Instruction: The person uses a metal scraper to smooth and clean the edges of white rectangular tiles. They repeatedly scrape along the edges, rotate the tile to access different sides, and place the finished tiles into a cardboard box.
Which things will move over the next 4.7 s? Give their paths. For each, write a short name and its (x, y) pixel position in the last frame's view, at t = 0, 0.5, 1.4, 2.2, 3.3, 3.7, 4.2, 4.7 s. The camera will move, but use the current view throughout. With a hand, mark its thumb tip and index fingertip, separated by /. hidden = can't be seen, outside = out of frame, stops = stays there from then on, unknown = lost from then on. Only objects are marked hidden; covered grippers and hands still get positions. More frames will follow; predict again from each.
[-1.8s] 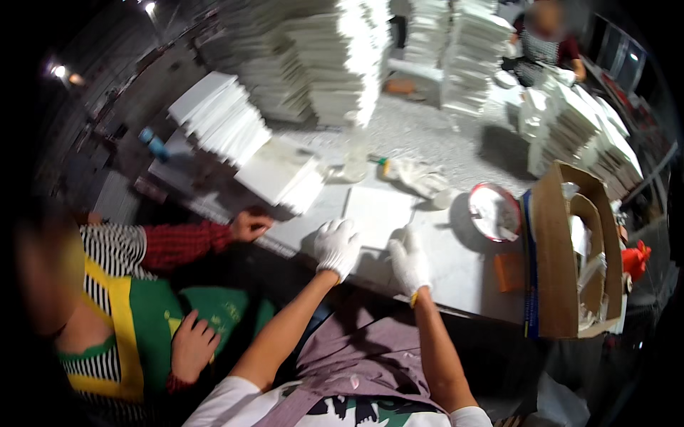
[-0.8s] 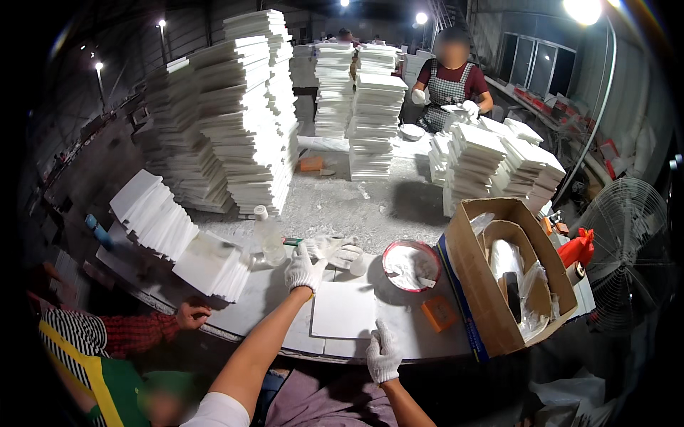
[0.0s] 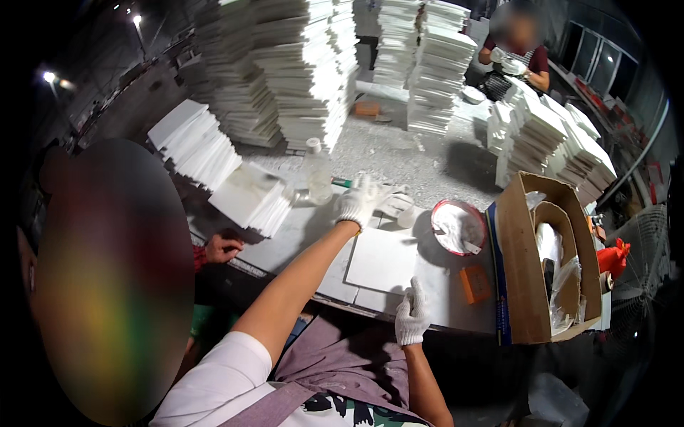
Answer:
white square tile: (382, 260) (382, 260) (382, 260) (382, 260) (382, 260) (383, 258) (362, 256) (363, 269)
spare white work gloves with yellow cuff: (389, 201) (379, 188) (334, 273) (356, 281) (368, 201) stops
left hand: (376, 199)/(368, 183) (366, 185)/(363, 185) (312, 281)/(319, 275) (348, 306)/(335, 286) (333, 326)/(331, 309) (360, 292)/(353, 274) (338, 288)/(332, 276) (339, 285)/(335, 276)
right hand: (411, 301)/(415, 279) (415, 307)/(419, 282) (349, 287)/(333, 277) (344, 300)/(337, 292) (408, 255)/(415, 243) (398, 296)/(405, 283) (416, 274)/(415, 265) (387, 305)/(389, 297)

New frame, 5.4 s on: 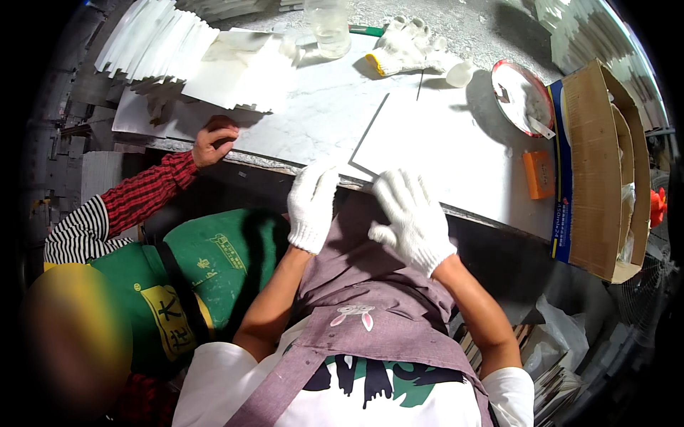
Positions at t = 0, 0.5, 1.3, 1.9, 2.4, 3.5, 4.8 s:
white square tile: (406, 139) (408, 146) (401, 142) (393, 169) (394, 168) (416, 194) (379, 166)
left hand: (329, 173)/(331, 160) (363, 197)/(364, 183) (367, 193)/(364, 166) (347, 186)/(338, 173) (364, 198)/(374, 200) (380, 211)/(381, 209) (411, 231)/(382, 172)
right hand: (377, 229)/(386, 183) (437, 211)/(448, 186) (454, 163)/(468, 141) (427, 223)/(444, 196) (447, 216)/(448, 195) (454, 209)/(456, 191) (385, 221)/(397, 184)

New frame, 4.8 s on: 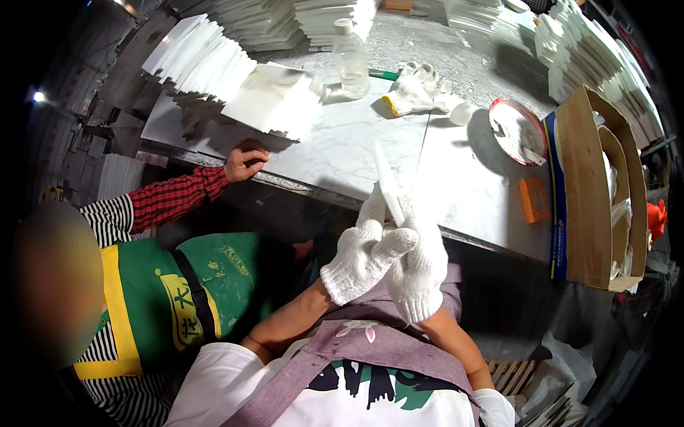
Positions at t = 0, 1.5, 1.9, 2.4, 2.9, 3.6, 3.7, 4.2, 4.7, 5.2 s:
white square tile: (388, 187) (403, 188) (415, 198) (420, 197) (423, 202) (406, 222) (407, 222) (405, 221) (411, 214) (414, 209)
left hand: (414, 244)/(391, 195) (396, 212)/(389, 187) (404, 219)/(401, 190) (407, 218)/(403, 192) (408, 222)/(407, 191) (400, 241)/(403, 210) (400, 242)/(403, 210) (399, 238)/(393, 202) (394, 225)/(386, 196) (395, 211)/(387, 192)
right hand: (392, 236)/(403, 204) (450, 210)/(457, 189) (450, 204)/(455, 187) (447, 204)/(453, 188) (450, 204)/(463, 185) (430, 222)/(444, 188) (430, 223)/(442, 194) (432, 224)/(441, 204) (437, 223)/(447, 205) (437, 221)/(446, 205)

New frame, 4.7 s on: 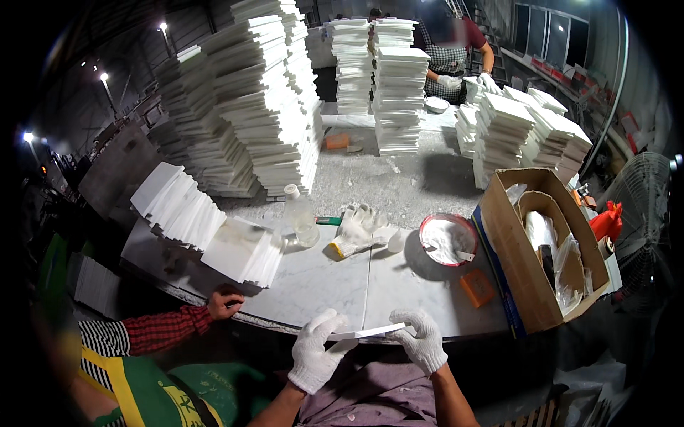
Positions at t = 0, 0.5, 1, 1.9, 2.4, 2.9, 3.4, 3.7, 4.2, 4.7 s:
white square tile: (367, 333) (368, 329) (369, 331) (375, 322) (375, 323) (380, 319) (401, 311) (408, 308) (419, 305) (414, 313)
left hand: (354, 344)/(343, 324) (353, 333)/(343, 321) (358, 337)/(346, 323) (358, 328)/(350, 310) (355, 328)/(349, 312) (364, 323)/(362, 312) (387, 307)/(387, 294) (392, 302)/(392, 285) (396, 287)/(403, 278) (408, 287)/(407, 277)
right hand: (390, 334)/(396, 319) (390, 333)/(394, 319) (393, 333)/(397, 319) (395, 319)/(402, 309) (394, 320)/(402, 308) (410, 327)/(414, 312) (431, 321)/(437, 307) (433, 320)/(441, 305) (434, 313)/(441, 301) (431, 308)/(439, 294)

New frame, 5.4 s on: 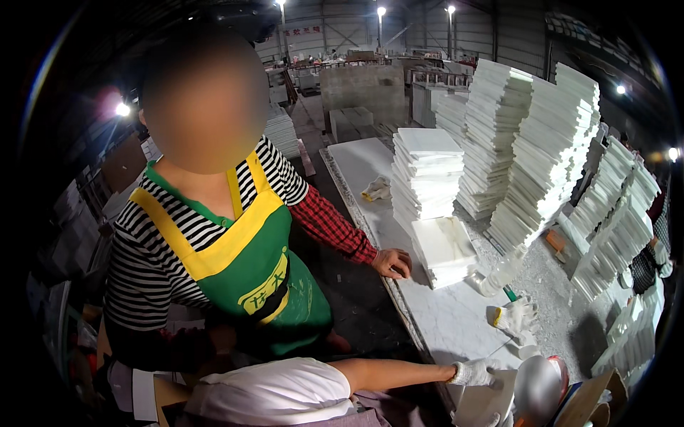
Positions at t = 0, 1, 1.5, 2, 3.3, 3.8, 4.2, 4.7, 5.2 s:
white square tile: (486, 399) (484, 397) (484, 399) (483, 397) (490, 405) (495, 406) (503, 395) stops
left hand: (498, 388)/(502, 378) (490, 386)/(497, 374) (489, 385)/(493, 379) (484, 373)/(489, 373) (493, 393)/(492, 385) (501, 396)/(503, 386) (512, 382)/(512, 372) stops
right hand: (501, 410)/(512, 410) (488, 417)/(499, 418) (485, 418)/(498, 420) (486, 416)/(498, 417) (489, 426)/(500, 425) outside (542, 407)/(550, 404) (543, 410)/(546, 408) (541, 409)/(543, 407)

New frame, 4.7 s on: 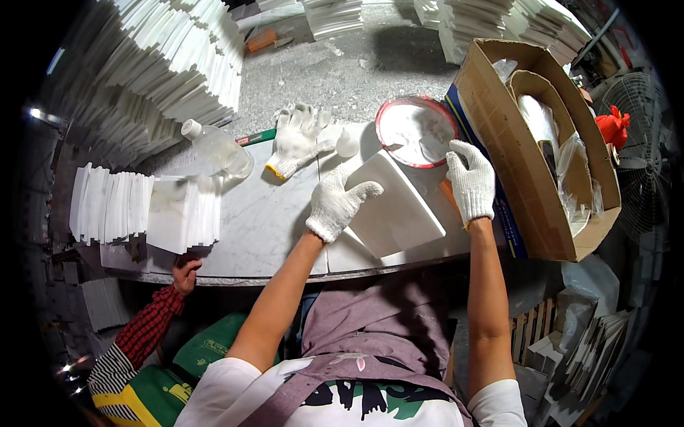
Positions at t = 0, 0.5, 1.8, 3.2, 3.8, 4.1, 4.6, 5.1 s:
flat metal scraper blade: (436, 153) (433, 153) (423, 169) (422, 164) (418, 165) (434, 154) (414, 152) (402, 148)
left hand: (377, 186)/(365, 174) (379, 189)/(367, 176) (389, 195)/(372, 182) (388, 190)/(373, 170) (385, 190)/(371, 182) (387, 189)/(372, 179) (388, 194)/(372, 177) (384, 194)/(373, 178)
right hand: (452, 155)/(453, 147) (449, 156)/(447, 149) (449, 186)/(449, 171) (448, 181)/(446, 169) (443, 184)/(447, 167) (458, 175)/(459, 163) (445, 163)/(431, 155) (432, 162)/(420, 154)

